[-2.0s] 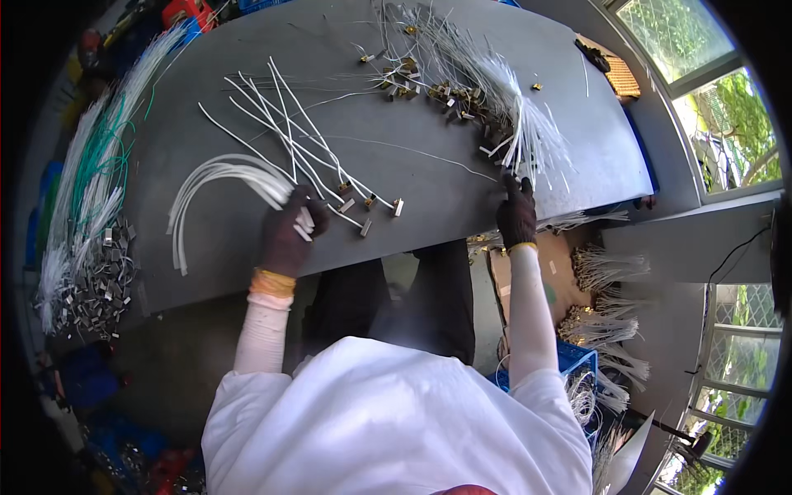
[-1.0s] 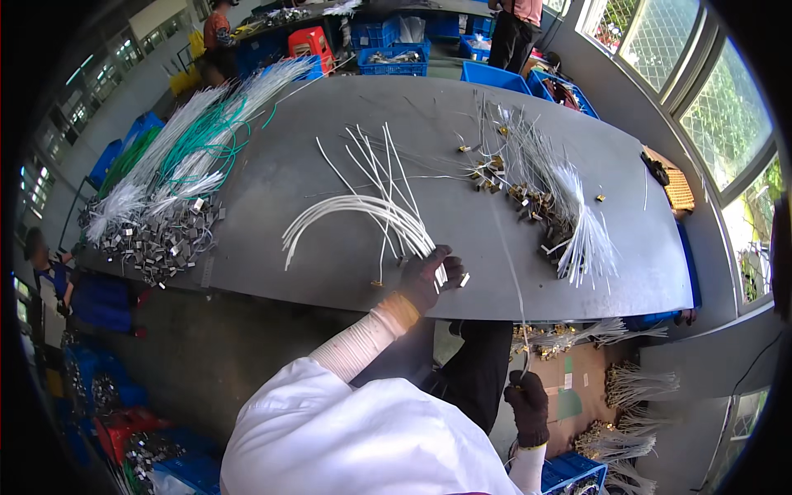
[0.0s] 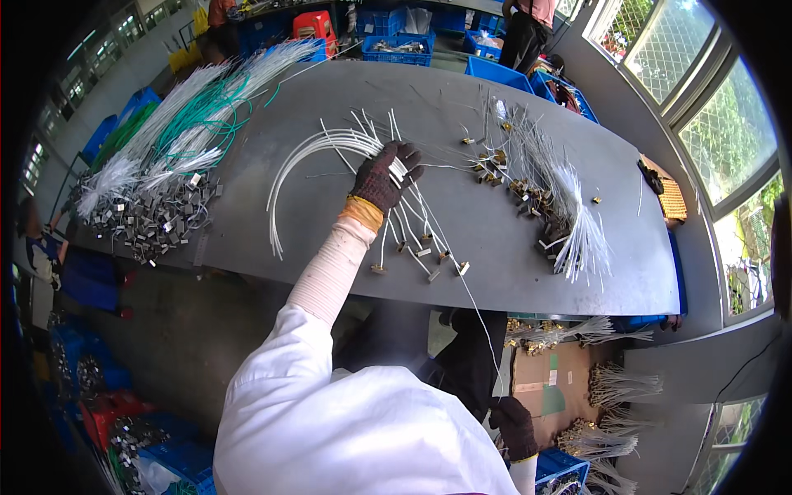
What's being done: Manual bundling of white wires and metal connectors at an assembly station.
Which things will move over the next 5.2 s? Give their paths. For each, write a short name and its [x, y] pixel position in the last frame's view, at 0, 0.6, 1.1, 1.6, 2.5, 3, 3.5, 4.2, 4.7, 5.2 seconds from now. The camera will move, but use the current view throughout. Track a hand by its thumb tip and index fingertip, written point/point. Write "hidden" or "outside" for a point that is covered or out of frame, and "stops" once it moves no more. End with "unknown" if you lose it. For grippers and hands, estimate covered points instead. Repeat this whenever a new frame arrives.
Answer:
bundle of white sleeving tubes: [322, 142] [316, 146] [333, 165] [333, 196] [351, 170] [351, 175] [354, 194] [353, 186] [322, 170] [367, 167]
thin wire with metal connector: [464, 282] [464, 283] [458, 284] [375, 197] [410, 202] [411, 191] [403, 186] [403, 187] hidden hidden
left hand: [392, 145]/[401, 141] [391, 156]/[398, 154] [407, 188]/[418, 189] [413, 272]/[422, 250] [415, 225]/[427, 228] [409, 226]/[424, 221] [427, 260]/[438, 250] [414, 265]/[439, 254] [382, 215]/[387, 218] [418, 219]/[428, 219]
right hand: [492, 414]/[492, 408] [494, 415]/[494, 405] [484, 396]/[485, 388] [427, 312]/[424, 293] [435, 318]/[429, 313] [446, 288]/[441, 280] [441, 281]/[434, 272] [440, 256]/[430, 247] [469, 239]/[477, 223] [517, 224]/[522, 215]

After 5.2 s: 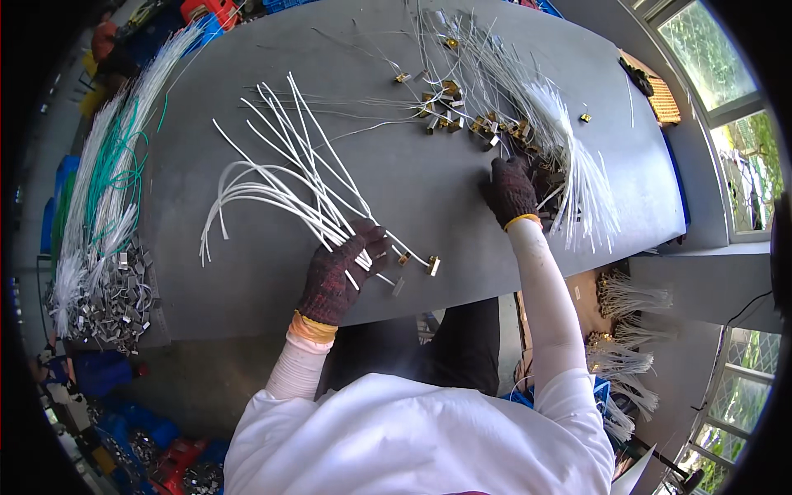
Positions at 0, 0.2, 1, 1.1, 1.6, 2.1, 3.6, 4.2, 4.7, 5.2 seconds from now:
bundle of white sleeving tubes: [266, 193] [255, 210] [366, 178] [383, 168] [386, 161] [343, 149] [256, 235] [249, 196] [376, 170] [379, 175]
thin wire with metal connector: hidden [457, 90] [479, 181] [485, 191] [506, 293] [491, 309] [336, 175] hidden hidden hidden
thin wire with metal connector: hidden hidden hidden hidden hidden hidden hidden [488, 118] [490, 204] [488, 266]
left hand: [356, 238]/[370, 226] [344, 242]/[356, 226] [470, 259]/[472, 257] [487, 249]/[474, 246] [497, 213]/[498, 212] [452, 169]/[463, 165] [386, 275]/[397, 249] [353, 243]/[364, 243] [471, 246]/[481, 244] [478, 233]/[493, 229]
right hand: [493, 175]/[497, 162] [490, 156]/[491, 141] [487, 257]/[486, 256] [481, 264]/[483, 263] [509, 388]/[507, 391] [507, 420]/[506, 418] [409, 274]/[405, 265] [506, 183]/[513, 172] [505, 293]/[502, 271] [499, 350]/[504, 340]

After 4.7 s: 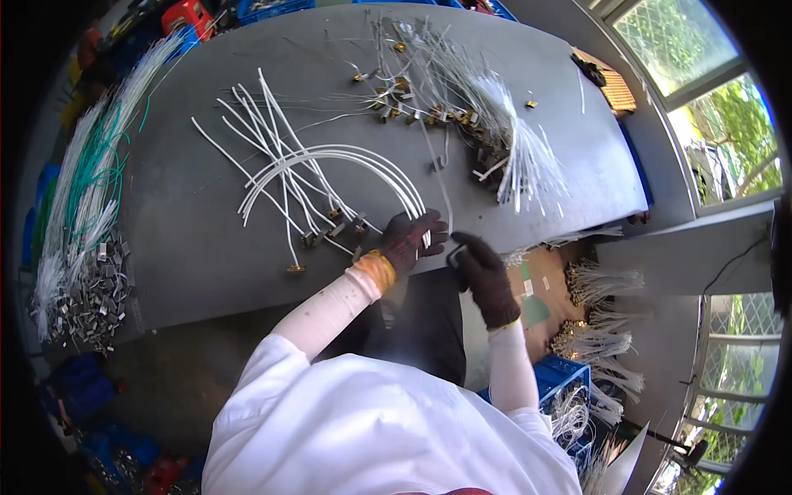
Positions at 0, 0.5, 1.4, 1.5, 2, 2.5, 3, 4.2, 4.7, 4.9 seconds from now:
bundle of white sleeving tubes: [337, 153] [338, 154] [254, 142] [253, 143] [249, 147] [246, 186] [225, 174] [239, 174] [355, 181] [367, 176]
thin wire with metal connector: [438, 173] [443, 235] [427, 265] [426, 264] [424, 266] [335, 204] [383, 264] hidden hidden hidden
thin wire with metal connector: hidden hidden hidden hidden hidden hidden hidden [448, 103] [457, 207] [461, 222]
left hand: [425, 217]/[436, 217] [431, 204]/[444, 199] [353, 131]/[367, 128] [352, 132]/[365, 129] [348, 147]/[363, 142] [344, 220]/[362, 214] [316, 166]/[324, 159] [330, 222]/[342, 227] [448, 257]/[456, 241] [456, 252]/[466, 245]
right hand: [459, 253]/[455, 235] [463, 320]/[468, 311] [488, 384]/[486, 382] [488, 383]/[485, 382] [486, 375]/[484, 374] [422, 317]/[411, 298] [470, 359]/[465, 355] [439, 174]/[443, 148] [460, 299]/[460, 291] [456, 316]/[459, 308]

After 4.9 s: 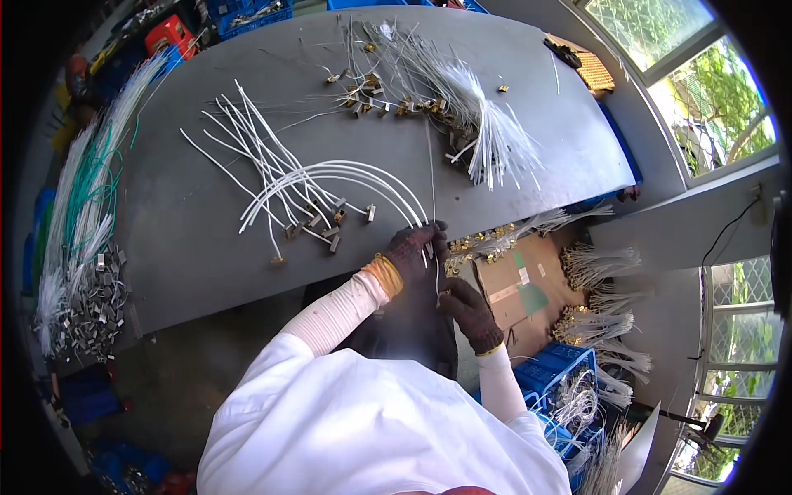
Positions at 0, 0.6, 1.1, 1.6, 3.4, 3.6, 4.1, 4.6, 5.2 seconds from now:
bundle of white sleeving tubes: [338, 170] [338, 163] [263, 140] [251, 147] [190, 206] [221, 175] [273, 160] [238, 153] [226, 153]
thin wire with metal connector: [434, 204] [460, 273] [425, 261] [418, 250] hidden hidden hidden hidden hidden
thin wire with metal connector: hidden hidden hidden hidden hidden [352, 66] [368, 136] [404, 237] [399, 240]
left hand: [432, 234]/[442, 227] [434, 204]/[440, 203] [356, 138]/[367, 133] [347, 141]/[358, 137] [262, 229]/[273, 227] [289, 214]/[302, 209] [367, 200]/[372, 188] [326, 140]/[335, 131] [313, 138]/[324, 132]
right hand: [439, 299]/[442, 290] [491, 379]/[490, 379] [491, 394]/[488, 382] [493, 377]/[491, 376] [381, 140]/[382, 120] [379, 118]/[379, 110] [412, 211]/[412, 213] [477, 362]/[480, 368] [483, 360]/[481, 352]

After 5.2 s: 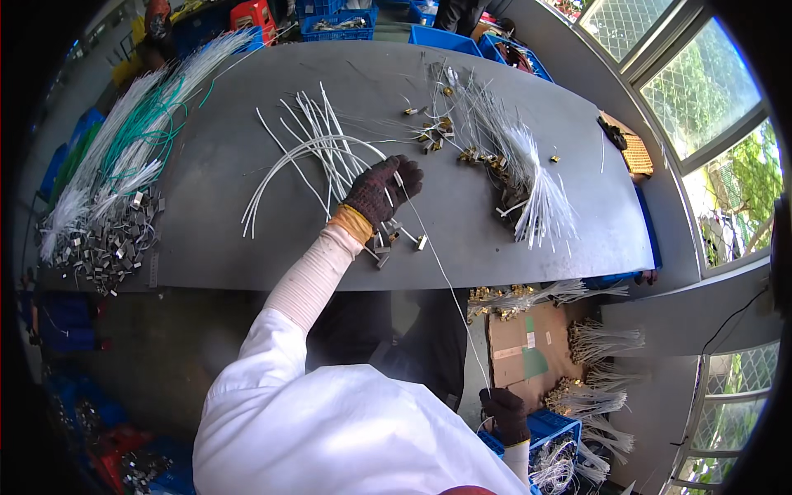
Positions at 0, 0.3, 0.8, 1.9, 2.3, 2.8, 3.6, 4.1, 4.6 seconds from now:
bundle of white sleeving tubes: [309, 145] [328, 153] [314, 175] [294, 149] [314, 147] [299, 144] [280, 148] [276, 150] [315, 191]
thin wire with metal connector: [443, 272] [434, 259] [358, 185] hidden hidden hidden hidden hidden hidden
thin wire with metal connector: hidden hidden hidden [391, 143] [413, 162] [426, 258] [425, 273] [419, 260] [346, 172]
left hand: [393, 160]/[403, 158] [403, 193]/[419, 193] [385, 261]/[404, 245] [348, 209]/[358, 214] [379, 199]/[391, 197] [377, 169]/[389, 159] [356, 152]/[367, 144] [359, 157]/[372, 148] [396, 264]/[412, 263]
right hand: [485, 402]/[484, 395] [472, 385]/[472, 375] [404, 288]/[399, 279] [441, 158]/[441, 142] [448, 199]/[449, 206] [482, 372]/[479, 374] [492, 389]/[489, 396] [489, 391]/[485, 392] [418, 300]/[414, 287]

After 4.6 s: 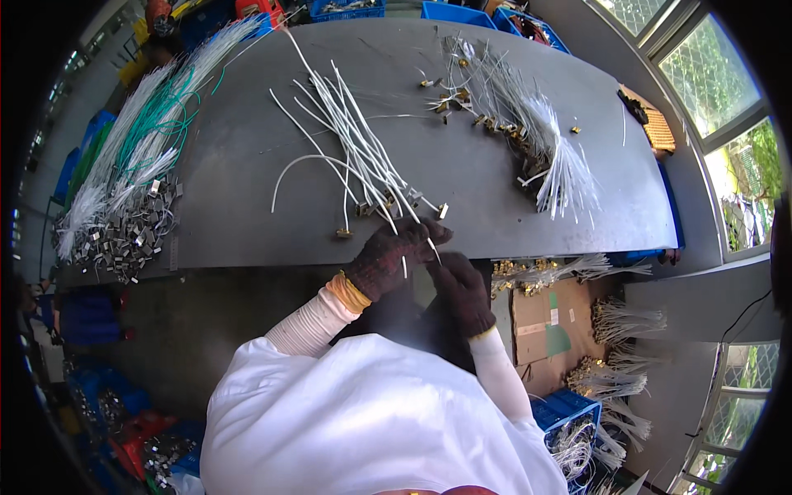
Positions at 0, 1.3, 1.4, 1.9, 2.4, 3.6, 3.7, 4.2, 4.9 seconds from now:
bundle of white sleeving tubes: [334, 161] [308, 117] [309, 118] [311, 137] [339, 164] [278, 118] [286, 117] hidden hidden
thin wire with metal connector: hidden [390, 119] [391, 125] [468, 198] [453, 226] [440, 245] [441, 244] [403, 202] [338, 165]
left hand: [418, 232]/[434, 230] [363, 170]/[370, 181] [359, 166]/[372, 168] [380, 168]/[396, 166] [425, 185]/[439, 188] [361, 113]/[373, 112] [362, 114]/[374, 113] [392, 182]/[413, 180] [399, 239]/[412, 239]
right hand: [441, 270]/[437, 258] [451, 131]/[448, 114] [451, 139]/[452, 132] [536, 257]/[537, 259] [506, 338]/[508, 338] [524, 356]/[514, 372] [524, 355]/[515, 372] [491, 327]/[481, 327] [412, 229]/[392, 230]

